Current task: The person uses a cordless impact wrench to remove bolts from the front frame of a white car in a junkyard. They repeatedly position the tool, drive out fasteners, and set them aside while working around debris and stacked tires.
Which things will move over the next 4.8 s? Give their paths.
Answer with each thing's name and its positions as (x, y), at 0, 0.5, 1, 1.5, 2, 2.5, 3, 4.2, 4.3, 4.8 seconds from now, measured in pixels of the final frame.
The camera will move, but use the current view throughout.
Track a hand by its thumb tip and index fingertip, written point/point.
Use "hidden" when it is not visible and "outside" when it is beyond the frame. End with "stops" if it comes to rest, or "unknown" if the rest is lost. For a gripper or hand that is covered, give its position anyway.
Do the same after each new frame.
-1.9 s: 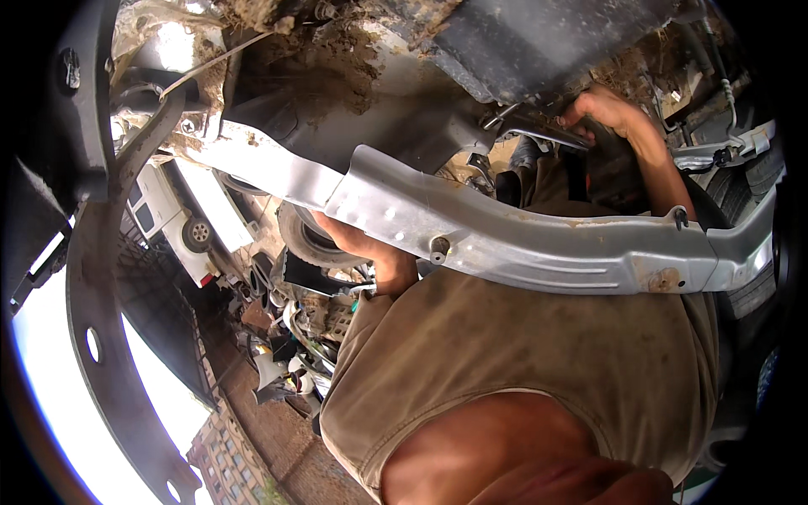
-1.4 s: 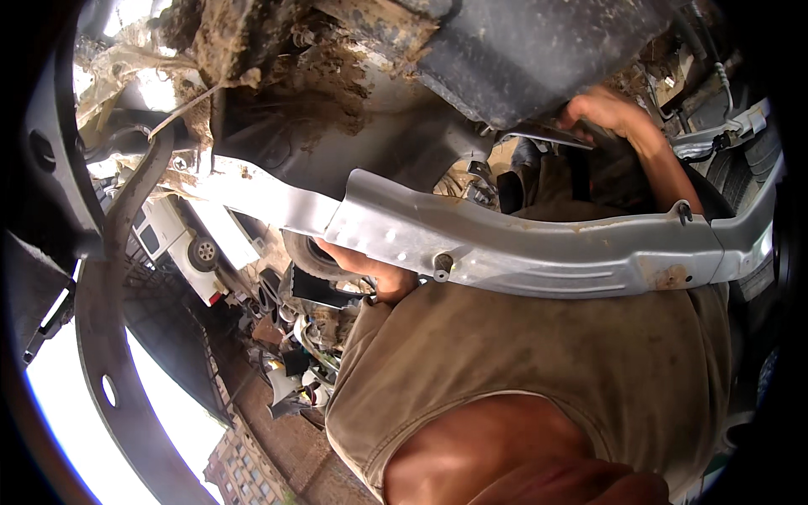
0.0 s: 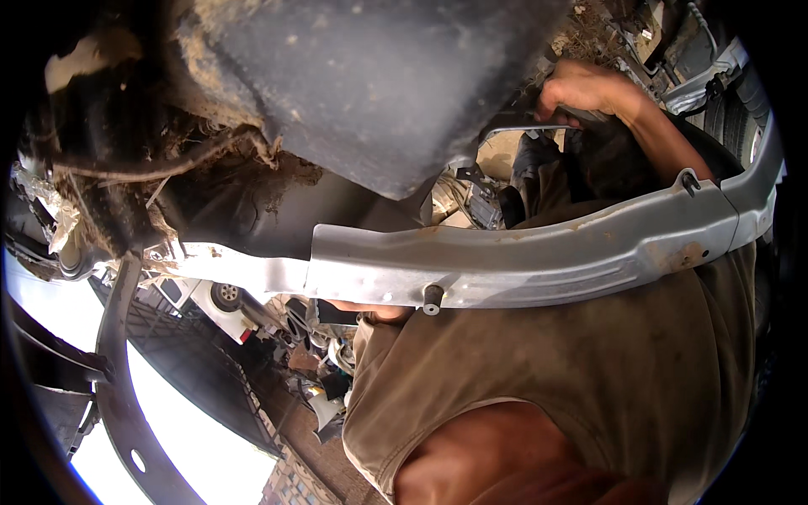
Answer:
cordless impact wrench: (537, 95) (535, 94) (520, 73) (514, 72) (512, 70) (513, 72) (515, 74) hidden hidden (561, 243)
left hand: (316, 300)/(311, 261) (312, 304)/(307, 268) (307, 279)/(298, 240) (284, 269)/(285, 214) (287, 275)/(285, 210) unknown
right hand: (543, 113)/(551, 118) (540, 125)/(554, 123) (543, 108)/(549, 112) (534, 102)/(536, 106) (532, 99)/(532, 106) (532, 104)/(533, 107) (534, 104)/(531, 109) (590, 168)/(588, 168) (592, 181)/(590, 179) (560, 264)/(554, 249)

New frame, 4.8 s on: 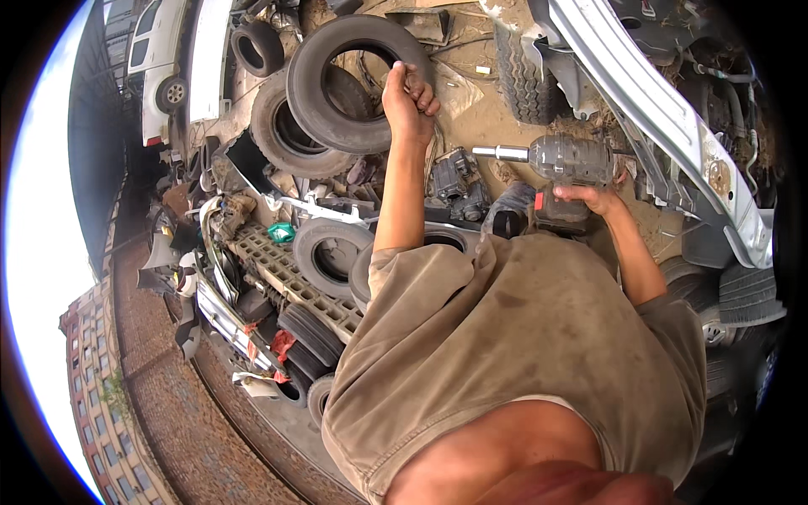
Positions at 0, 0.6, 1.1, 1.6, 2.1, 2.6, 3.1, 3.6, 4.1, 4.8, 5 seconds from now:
cordless impact wrench: (571, 174) (353, 157) (318, 99) outside outside outside outside hidden hidden hidden hidden
left hand: (396, 64)/(415, 71) (308, 209)/(304, 197) (256, 147)/(267, 145) (356, 78)/(362, 81) (349, 78)/(354, 85) (347, 14)/(353, 24) outside outside outside outside outside
right hand: (556, 191)/(556, 179) (368, 176)/(361, 176) (323, 113)/(323, 116) outside/(320, 1) outside outside outside unknown

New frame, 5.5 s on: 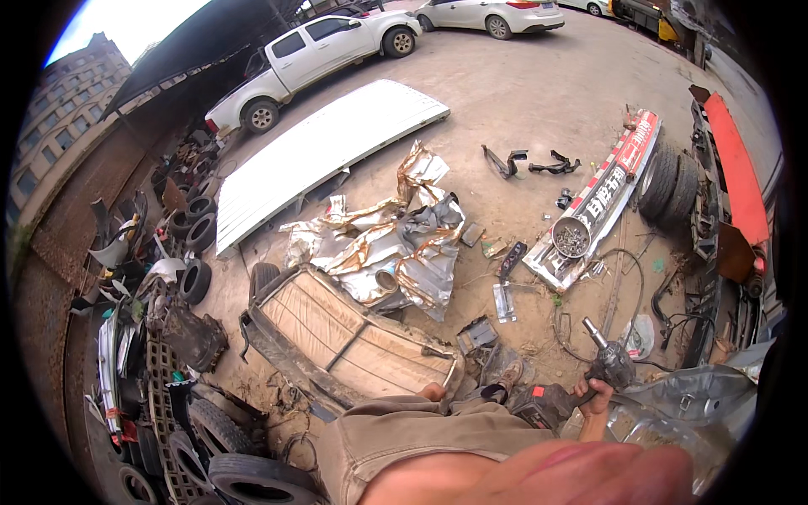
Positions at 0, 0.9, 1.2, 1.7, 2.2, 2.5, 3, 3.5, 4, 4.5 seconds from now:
cordless impact wrench: (603, 375) (615, 269) (631, 224) (652, 211) (659, 201) (655, 176) (647, 157) (622, 190) (578, 255) (552, 258)
left hand: (446, 395)/(442, 399) (476, 347)/(475, 349) (485, 334)/(484, 333) (557, 230)/(551, 236) (586, 213)/(588, 218) (568, 196)/(557, 203) (627, 194)/(617, 203) (647, 208)/(632, 208) (593, 251)/(592, 259) (564, 264)/(549, 267)
right hand: (594, 383)/(586, 372) (611, 273)/(601, 270) (627, 230)/(616, 226) (645, 211)/(639, 209) (655, 198)/(653, 199) (651, 175)/(646, 176) (645, 161)/(638, 166) (625, 185)/(623, 190) (639, 243)/(634, 241) (639, 254)/(636, 251)

